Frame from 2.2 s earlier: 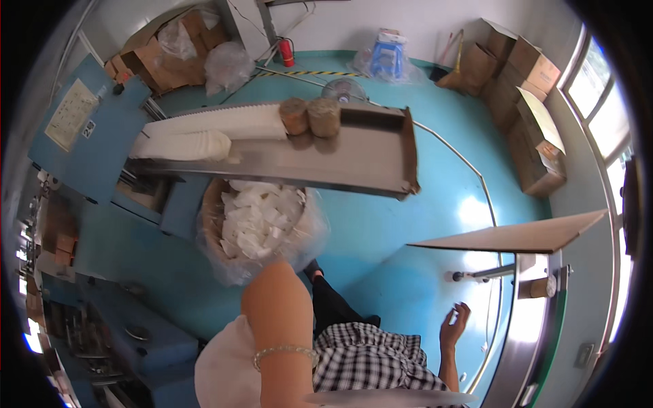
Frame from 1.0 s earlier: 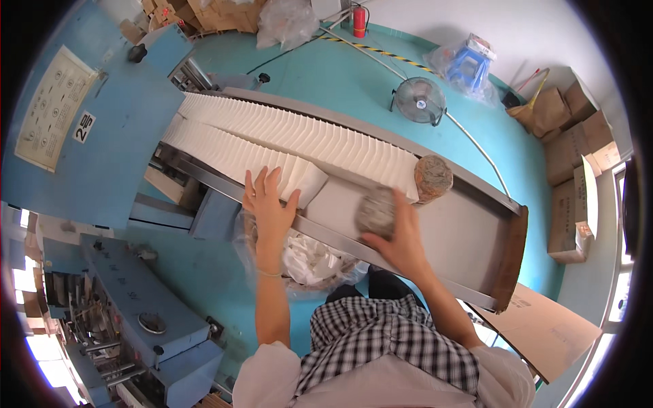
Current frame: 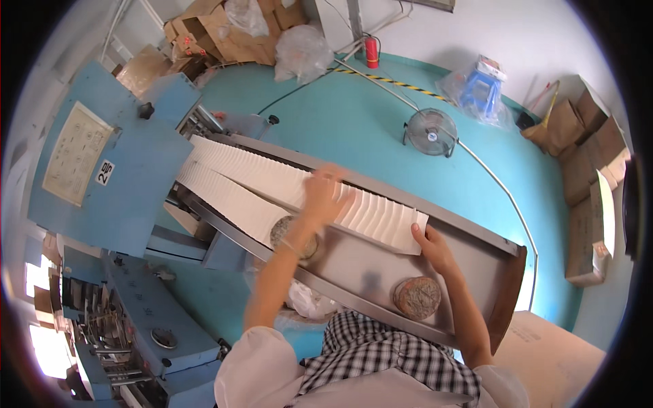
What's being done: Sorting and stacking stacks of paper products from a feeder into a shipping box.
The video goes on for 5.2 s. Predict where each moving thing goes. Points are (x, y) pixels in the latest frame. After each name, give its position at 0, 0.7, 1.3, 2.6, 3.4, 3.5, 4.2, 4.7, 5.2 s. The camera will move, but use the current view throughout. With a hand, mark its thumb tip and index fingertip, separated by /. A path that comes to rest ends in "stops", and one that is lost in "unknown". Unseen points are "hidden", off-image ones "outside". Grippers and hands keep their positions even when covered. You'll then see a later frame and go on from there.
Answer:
long row of folded white napkins: (332, 202) (331, 202) (412, 227) (468, 283) hidden hidden outside outside outside
left hand: (353, 193)/(344, 172) (262, 163)/(244, 164) (361, 190)/(325, 176) (399, 249)/(405, 208) unknown
right hand: (410, 227)/(408, 233) (405, 227)/(406, 225) (468, 255)/(480, 248) (481, 307)/(517, 291) unknown

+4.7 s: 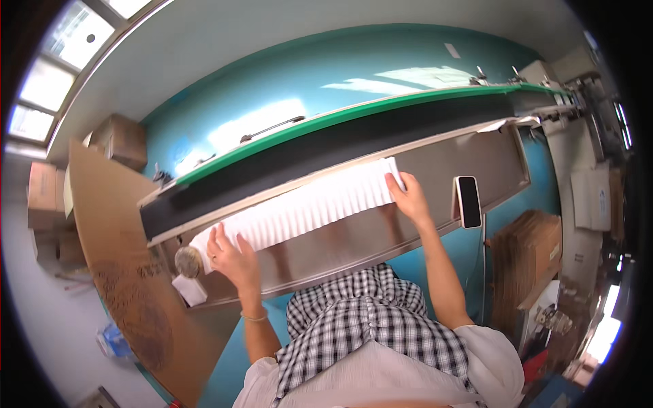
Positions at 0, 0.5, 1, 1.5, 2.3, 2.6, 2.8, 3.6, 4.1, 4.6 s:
long row of folded white napkins: (304, 210) (309, 212) (309, 210) (306, 213) (296, 219) (296, 217) (293, 218) (290, 218) (285, 217) (283, 220)
small stack of white napkins: hidden (427, 146) (422, 132) (414, 129) (489, 78) stops
small stack of white napkins: hidden hidden hidden hidden hidden (406, 142) (400, 143) (439, 92) stops
small stack of white napkins: hidden hidden hidden hidden hidden hidden hidden (392, 133) (481, 72) (481, 72)
small stack of white napkins: hidden hidden hidden hidden hidden hidden hidden hidden (382, 144) (456, 77)
left hand: (250, 234)/(225, 223) (380, 192)/(375, 159) (379, 190)/(372, 163) (377, 192)/(369, 169) (370, 201)/(363, 169) (366, 201)/(359, 166) (366, 200)/(359, 166) (361, 204)/(355, 170) (353, 206)/(347, 171) (350, 210)/(341, 177)
right hand: (385, 179)/(391, 181) (391, 178)/(384, 184) (389, 172)/(387, 180) (398, 165)/(395, 167) (375, 168)/(379, 165) (380, 181)/(381, 189) (376, 184)/(374, 189) (383, 160)/(379, 163) (374, 181)/(374, 182) (362, 189)/(362, 188)

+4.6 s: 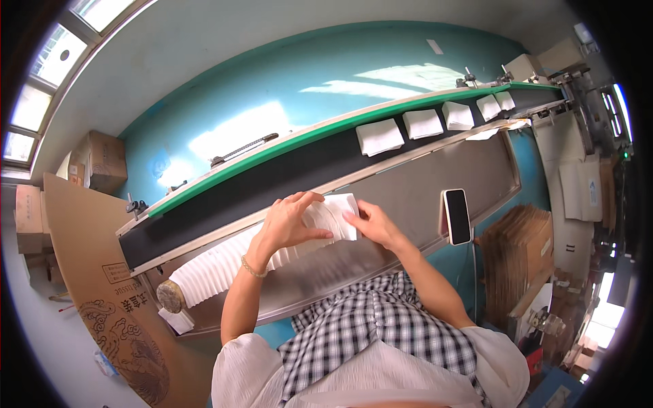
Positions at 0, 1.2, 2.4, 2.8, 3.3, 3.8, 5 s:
long row of folded white napkins: (261, 251) (250, 253) (239, 257) (242, 256) (237, 257) (238, 256) (226, 260)
small stack of white napkins: (347, 214) (450, 110) stops
small stack of white napkins: hidden (308, 229) (435, 114) stops
small stack of white napkins: hidden hidden (259, 226) (303, 175) (359, 140) stops
small stack of white napkins: hidden hidden hidden hidden (243, 246) (394, 125) (394, 125)
left hand: (332, 237)/(321, 200) (315, 241)/(304, 203) (311, 247)/(303, 202) (308, 245)/(298, 206) (300, 246)/(291, 205) (295, 243)/(284, 203) (284, 254)/(271, 217)
right hand: (344, 211)/(344, 207) (321, 217)/(322, 207) (313, 210)/(324, 199) (337, 185)/(334, 189) (309, 224)/(311, 226) (305, 206)/(309, 201) (302, 217)/(303, 214)

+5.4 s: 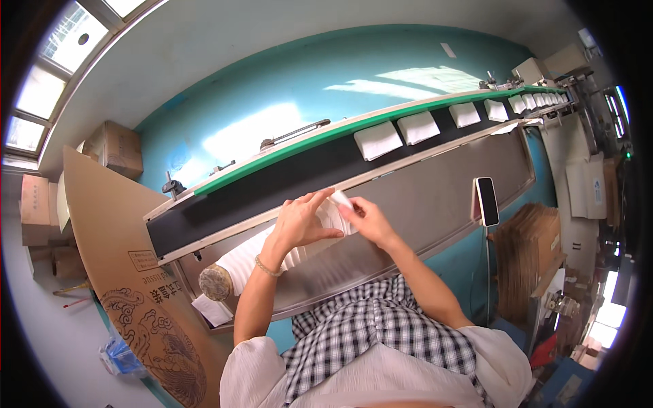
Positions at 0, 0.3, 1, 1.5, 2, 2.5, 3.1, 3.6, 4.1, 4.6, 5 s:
long row of folded white napkins: (284, 244) (282, 244) (274, 247) (281, 249) (277, 244) (270, 247) (267, 249) (267, 247) (272, 250) (263, 250) (265, 249)
small stack of white napkins: (344, 207) (358, 148) (358, 148) (434, 124) (517, 107) stops
small stack of white napkins: hidden hidden (302, 227) (493, 112) stops
small stack of white napkins: hidden hidden hidden (342, 204) (342, 204) (323, 213) (359, 151) (359, 151) (425, 130) (524, 108) (524, 108)
small stack of white napkins: hidden hidden hidden hidden hidden hidden (256, 236) (269, 235) (486, 119) stops
small stack of white napkins: hidden hidden hidden hidden hidden hidden hidden hidden hidden (288, 225) (322, 167)
left hand: (341, 235)/(328, 198) (337, 231)/(322, 198) (331, 236)/(316, 202) (330, 236)/(315, 203) (330, 235)/(315, 202) (325, 239)/(313, 191) (321, 238)/(307, 200) (317, 241)/(301, 206) (316, 238)/(299, 208) (309, 246)/(297, 204) (308, 244)/(294, 209)
right hand: (339, 210)/(342, 204) (351, 176)/(350, 179) (341, 211)/(342, 215) (421, 135)/(425, 142) (344, 210)/(349, 203) (325, 214)/(329, 202) (321, 210)/(324, 211) (324, 223)/(324, 221) (414, 141)/(428, 142) (307, 218)/(317, 214) (335, 179)/(330, 185)

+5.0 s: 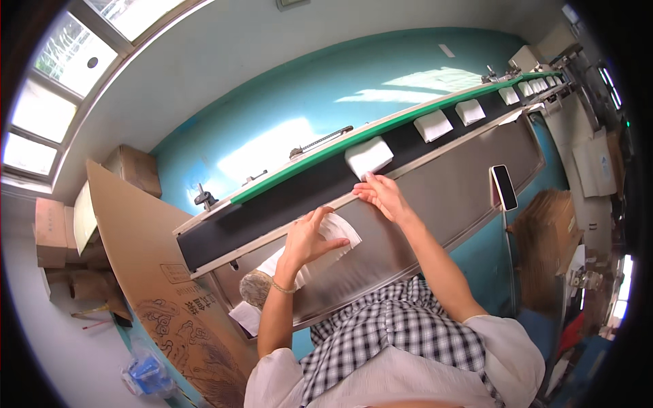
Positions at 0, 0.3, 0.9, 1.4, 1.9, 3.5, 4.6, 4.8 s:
long row of folded white napkins: (306, 252) (300, 251) (309, 254) (297, 255) (304, 256) (290, 260) stops
small stack of white napkins: (368, 157) (473, 108) (473, 108) (473, 108) (473, 108) (473, 108) hidden hidden
small stack of white napkins: hidden (343, 225) (427, 131) (432, 126) stops
small stack of white napkins: hidden hidden hidden (332, 227) (454, 125) stops
small stack of white napkins: hidden hidden hidden hidden hidden (269, 255) (322, 191) (322, 191)
small stack of white napkins: hidden hidden hidden hidden hidden hidden (337, 206) (464, 113)
left hand: (348, 242)/(331, 211) (343, 250)/(326, 214) (340, 247)/(325, 219) (336, 255)/(320, 215) (334, 254)/(318, 223) (317, 265)/(299, 235) stops
right hand: (366, 179)/(361, 186) (340, 220)/(344, 221) (414, 147)/(425, 148) (333, 228)/(335, 219) (338, 209)/(338, 209) (309, 242)/(313, 238) (331, 221)/(330, 222) (318, 222)/(318, 218)

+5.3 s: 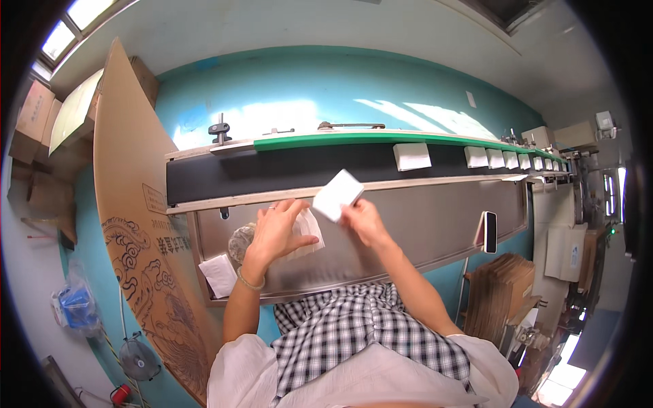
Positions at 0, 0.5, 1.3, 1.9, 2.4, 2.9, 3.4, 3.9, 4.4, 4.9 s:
long row of folded white napkins: (288, 232) (288, 233) (313, 223) (310, 221) (314, 219) (328, 218) (317, 216) (319, 214) (326, 214) (328, 213)
small stack of white napkins: (338, 195) (524, 151) stops
small stack of white napkins: hidden (322, 218) (512, 150) stops
small stack of white napkins: hidden hidden (332, 222) (327, 220) (369, 158) (419, 154) (491, 150) stops
small stack of white napkins: hidden hidden hidden hidden hidden hidden (337, 217) (370, 167) (399, 158) (399, 158)
left hand: (315, 245)/(306, 210) (291, 269)/(266, 260) (330, 234)/(290, 208) (334, 236)/(290, 203) (329, 235)/(287, 202) (341, 233)/(299, 199) (337, 228)/(300, 201) (335, 227)/(305, 201) (338, 225)/(310, 201) (346, 226)/(314, 198)
right hand: (341, 204)/(337, 205) (314, 219)/(309, 219) (330, 213)/(332, 208) (327, 215)/(323, 215) (410, 169)/(413, 170) (381, 178)/(388, 174) (337, 213)/(333, 210) (367, 185)/(363, 187) (377, 181)/(384, 179) (343, 209)/(339, 209)

